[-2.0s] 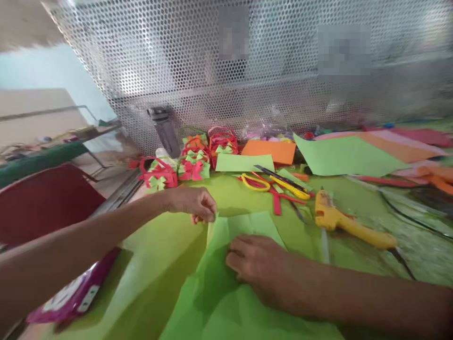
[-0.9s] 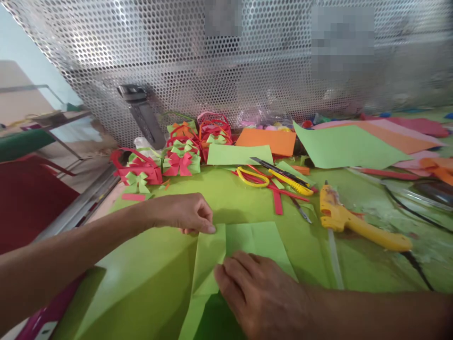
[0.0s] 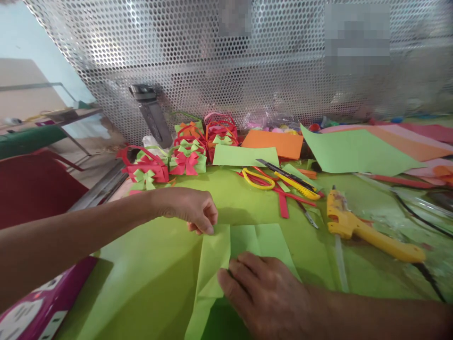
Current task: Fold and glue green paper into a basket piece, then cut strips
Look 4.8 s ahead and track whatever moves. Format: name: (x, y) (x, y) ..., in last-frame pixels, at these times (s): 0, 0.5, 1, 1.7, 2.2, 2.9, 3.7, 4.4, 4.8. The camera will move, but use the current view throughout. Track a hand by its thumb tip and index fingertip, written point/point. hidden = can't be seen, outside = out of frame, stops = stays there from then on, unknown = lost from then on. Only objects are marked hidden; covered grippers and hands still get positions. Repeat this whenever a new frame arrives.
creased green paper sheet: (234, 297) (232, 297) (232, 295) (232, 294) (232, 294) (232, 296) (233, 301) (236, 307) (236, 306)
left hand: (212, 235)/(208, 233) (210, 232)/(205, 231) (208, 234)/(205, 232) (212, 230)/(204, 233) (211, 230)/(204, 232) (205, 228)/(192, 224) (198, 228)/(222, 232) (192, 229)/(227, 222) (207, 238)/(222, 234)
right hand: (231, 299)/(221, 277) (232, 293)/(220, 278) (230, 293)/(222, 278) (231, 289)/(223, 276) (231, 290)/(223, 273) (229, 291)/(224, 275) (233, 289)/(223, 275) stops

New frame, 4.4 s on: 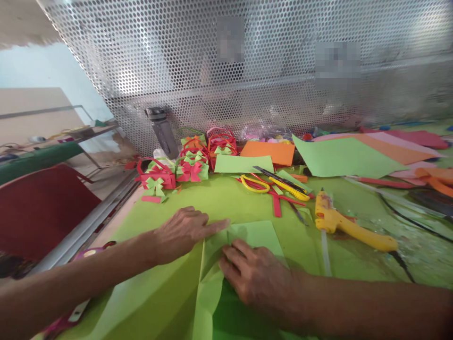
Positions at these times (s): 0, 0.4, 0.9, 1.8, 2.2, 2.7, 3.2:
creased green paper sheet: (234, 293) (234, 292) (233, 292) (232, 294) (232, 291) (233, 292) (241, 300)
left hand: (196, 227)/(226, 220) (209, 235)/(222, 231) (205, 233)/(219, 227) (196, 266)/(209, 246) (203, 270)/(214, 244) (206, 295)/(219, 240) (213, 246)/(222, 236)

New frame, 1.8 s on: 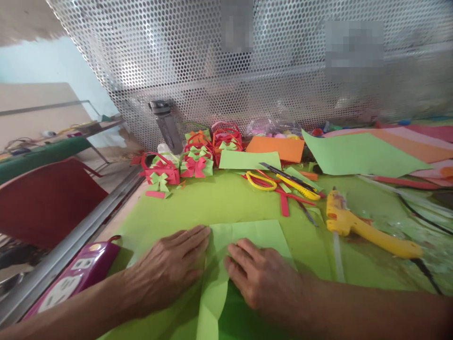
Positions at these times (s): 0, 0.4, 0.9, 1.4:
creased green paper sheet: (237, 295) (237, 292) (239, 294) (247, 302)
left hand: (200, 264)/(213, 244) (207, 268)/(218, 242) (210, 295)/(224, 239) (218, 245)/(227, 234)

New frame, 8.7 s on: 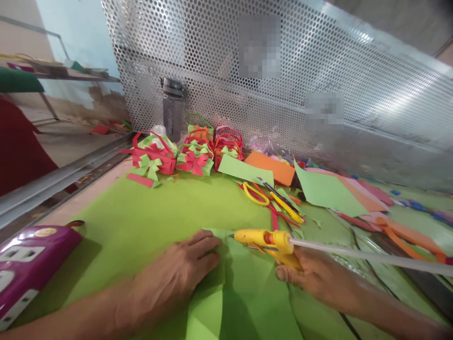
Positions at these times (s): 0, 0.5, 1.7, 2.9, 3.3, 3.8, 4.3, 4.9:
creased green paper sheet: hidden (236, 291) (241, 291) (254, 307) (249, 311) (232, 289) (231, 279) (228, 272)
yellow hot glue gun: (277, 246) (275, 250) hidden (325, 229) stops
right hand: (274, 271)/(266, 256) (302, 262)/(280, 232) (303, 227)/(299, 223) (268, 261)/(269, 225) (288, 278)/(275, 236) (251, 266)/(241, 265) (244, 220)/(240, 219) (238, 223)/(239, 226)

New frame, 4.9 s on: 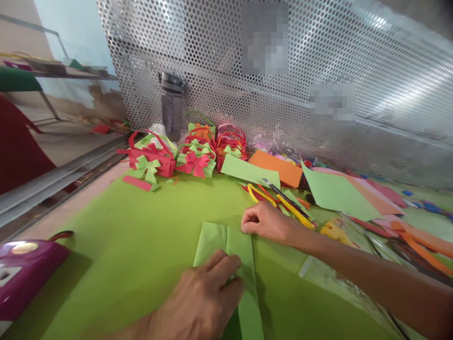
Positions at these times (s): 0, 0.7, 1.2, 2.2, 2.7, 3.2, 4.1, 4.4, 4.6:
creased green paper sheet: (235, 288) (238, 289) (237, 290) (238, 294) (236, 297) (226, 305) (223, 311) (219, 324) (216, 334)
left hand: (233, 285)/(233, 300) (239, 289)/(241, 298) (236, 286)/(241, 292) (237, 286)/(237, 293) (239, 291)/(238, 294) (241, 287)/(244, 294) (232, 278)/(241, 288) unknown
right hand: (244, 230)/(245, 233) (241, 229)/(246, 233) (243, 232)/(246, 233) (235, 237)/(243, 223) (230, 228)/(237, 220) (228, 222)/(235, 216) (224, 231)/(232, 214) (232, 209)/(233, 201) (241, 213)/(244, 211)

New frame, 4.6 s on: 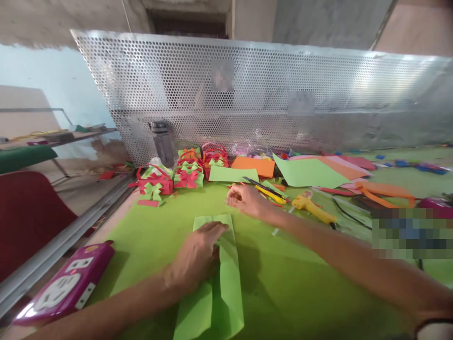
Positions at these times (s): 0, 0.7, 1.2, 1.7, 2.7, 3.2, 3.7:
creased green paper sheet: (216, 279) (241, 269) (256, 274) (257, 274) (236, 258) (237, 250) (244, 242)
left hand: (212, 246)/(232, 232) (214, 224)/(208, 219) (214, 227)/(213, 227) (213, 225)/(210, 229) (221, 212)/(210, 226) (228, 205)/(217, 212) (234, 198)/(230, 203)
right hand: (223, 203)/(228, 203) (237, 218)/(235, 208) (236, 222)/(230, 211) (232, 220)/(234, 221) (253, 235)/(241, 240) (231, 200)/(233, 190) (239, 196)/(244, 201)

